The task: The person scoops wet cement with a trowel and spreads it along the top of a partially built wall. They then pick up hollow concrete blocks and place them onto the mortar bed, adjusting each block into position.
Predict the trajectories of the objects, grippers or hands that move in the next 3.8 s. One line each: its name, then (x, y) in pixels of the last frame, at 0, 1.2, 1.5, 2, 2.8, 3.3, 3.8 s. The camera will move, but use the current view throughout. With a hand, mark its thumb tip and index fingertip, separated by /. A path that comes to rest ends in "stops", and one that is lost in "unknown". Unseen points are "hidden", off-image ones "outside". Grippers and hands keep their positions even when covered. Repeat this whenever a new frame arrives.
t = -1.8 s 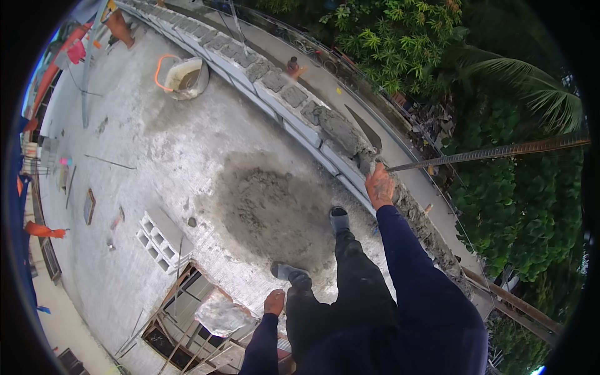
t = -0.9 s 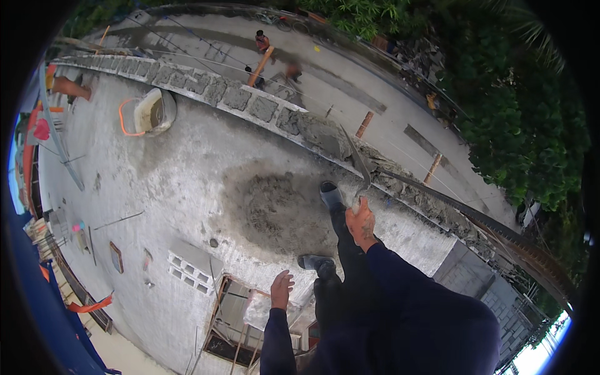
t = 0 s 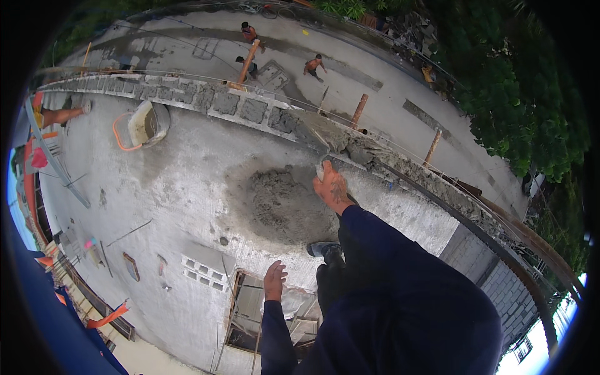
steel trowel with wooden handle: (317, 142) (352, 162) (350, 128) (298, 126) (262, 174) (287, 155) (322, 189)
left hand: (280, 269)/(280, 263) (288, 280)/(288, 275) (291, 279)/(291, 274) (289, 280)/(288, 275) (339, 280)/(335, 278) (339, 287)/(337, 284) (338, 287)/(336, 285)
right hand: (316, 179)/(326, 162) (335, 197)/(345, 190) (345, 157)/(350, 154) (298, 148)/(303, 143) (286, 179)/(279, 174) (305, 173)/(307, 169) (337, 201)/(338, 196)

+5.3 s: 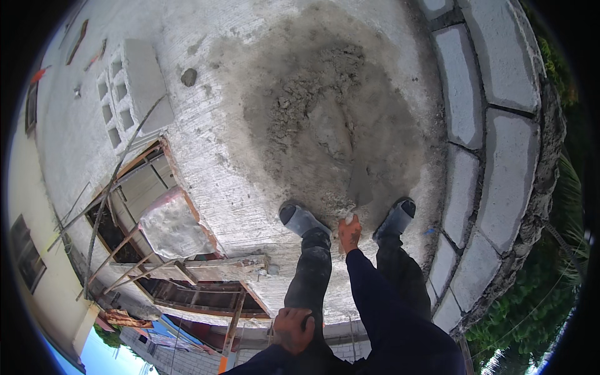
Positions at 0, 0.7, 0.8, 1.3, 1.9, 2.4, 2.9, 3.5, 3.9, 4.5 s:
steel trowel with wooden handle: (359, 190) (356, 176) (392, 193) (552, 91) (556, 92) (510, 81) (520, 113) (388, 62) (350, 114) (346, 117)
left hand: (311, 319)/(309, 312) (310, 301)/(307, 292) (301, 295)/(297, 286) (298, 307)/(298, 303) (311, 298)/(310, 293) (331, 323)/(328, 312) (342, 302)/(338, 292) (347, 311)/(334, 304) (338, 313)/(331, 306) (330, 316)/(325, 309)
right hand: (342, 217)/(350, 211) (351, 224)/(355, 222) (386, 249)/(389, 246) (552, 128)/(551, 129) (549, 138)/(553, 134) (488, 106)/(490, 112) (499, 133)/(500, 137) (400, 98)/(404, 96) (368, 139)/(369, 129) (382, 135)/(379, 125)

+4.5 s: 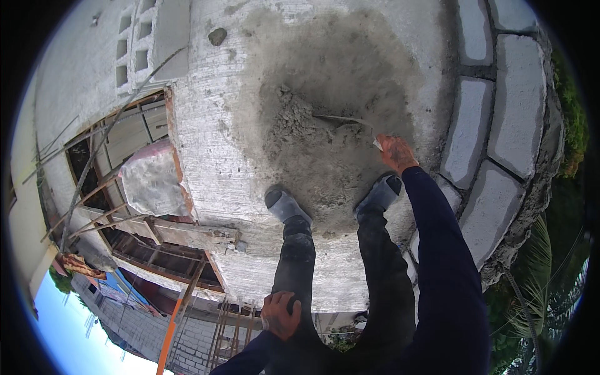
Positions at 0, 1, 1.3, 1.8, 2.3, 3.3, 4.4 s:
steel trowel with wooden handle: (354, 123) (311, 141) (334, 140) (307, 100) (478, 168) (563, 98) (309, 183)
left hand: (298, 304)/(293, 296) (282, 305)/(278, 297) (284, 303)/(280, 295) (285, 302)/(281, 296) (296, 296)/(287, 284) (320, 279)/(311, 269) (300, 304)/(296, 298)
right hand: (383, 150)/(382, 140) (304, 164)/(308, 166) (320, 175)/(332, 167) (297, 129)/(303, 131) (463, 217)/(461, 216) (553, 120)/(556, 123) (326, 194)/(331, 186)

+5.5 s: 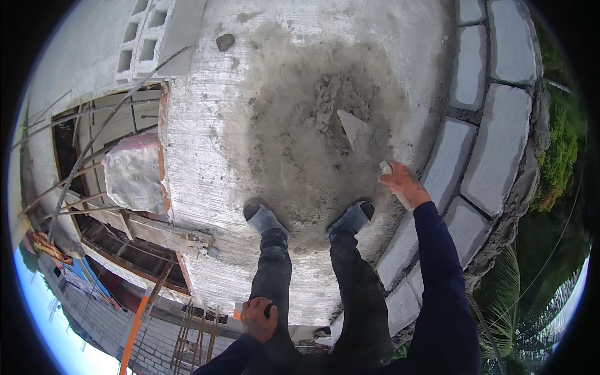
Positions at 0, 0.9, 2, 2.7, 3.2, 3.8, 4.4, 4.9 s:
steel trowel with wooden handle: (361, 139) (332, 159) (317, 208) (541, 145) (548, 82) (550, 114) (542, 94) (542, 107)
left hand: (275, 308)/(271, 303) (268, 308)/(265, 303) (252, 287)/(245, 280) (236, 278)/(232, 273) (239, 281)/(233, 274) (253, 258)/(250, 255) (271, 215)/(255, 209) (320, 94)/(299, 105)
right hand: (381, 176)/(385, 173) (330, 193)/(335, 183) (317, 252)/(320, 249) (531, 171)/(529, 171) (540, 89)/(539, 93) (544, 137)/(544, 136) (538, 120)/(541, 118) (540, 141)/(541, 137)

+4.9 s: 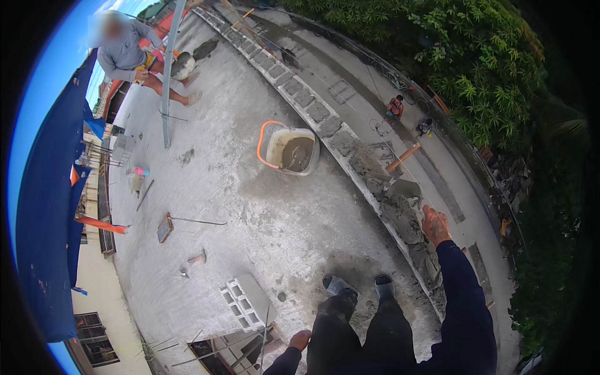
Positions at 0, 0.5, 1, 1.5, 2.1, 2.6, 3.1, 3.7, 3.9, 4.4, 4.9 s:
steel trowel with wooden handle: (409, 191) (418, 235) (333, 190) (374, 256) (377, 277) (375, 271) (352, 214) (372, 238) (376, 238) (396, 350) (245, 313)
left hand: (309, 334)/(311, 334) (273, 290)/(275, 290) (275, 282)/(277, 281) (325, 241)/(325, 236) (376, 206)/(362, 210) (374, 207)/(368, 209) (262, 223)/(261, 228) (258, 212)/(258, 214) (246, 205)/(245, 206) (319, 182)/(324, 178) (318, 154)/(322, 152)
right hand: (426, 218)/(426, 211) (401, 267)/(413, 263) (337, 216)/(339, 223) (378, 280)/(380, 286) (378, 301)/(381, 310) (379, 296)/(383, 297) (362, 241)/(369, 239) (367, 267)/(367, 275) (368, 264)/(367, 272) (370, 351)/(366, 353) (238, 302)/(237, 298)

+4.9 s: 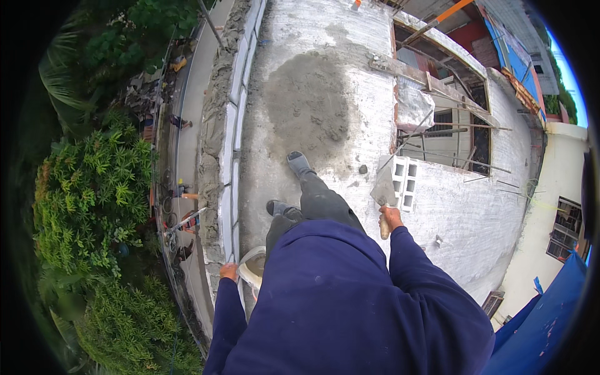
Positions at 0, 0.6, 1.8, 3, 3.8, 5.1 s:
steel trowel with wooden handle: (384, 192) (396, 136) (297, 23) (334, 109) (286, 93) (322, 71)
left hand: (235, 262)/(233, 260) (281, 190)/(276, 191) (375, 116)/(373, 122) (396, 86)/(395, 91) stops
right hand: (380, 207)/(381, 210) (406, 152)/(408, 153) (316, 14)/(312, 13) (339, 100)/(333, 100) (298, 84)/(294, 84) (338, 75)/(336, 73)

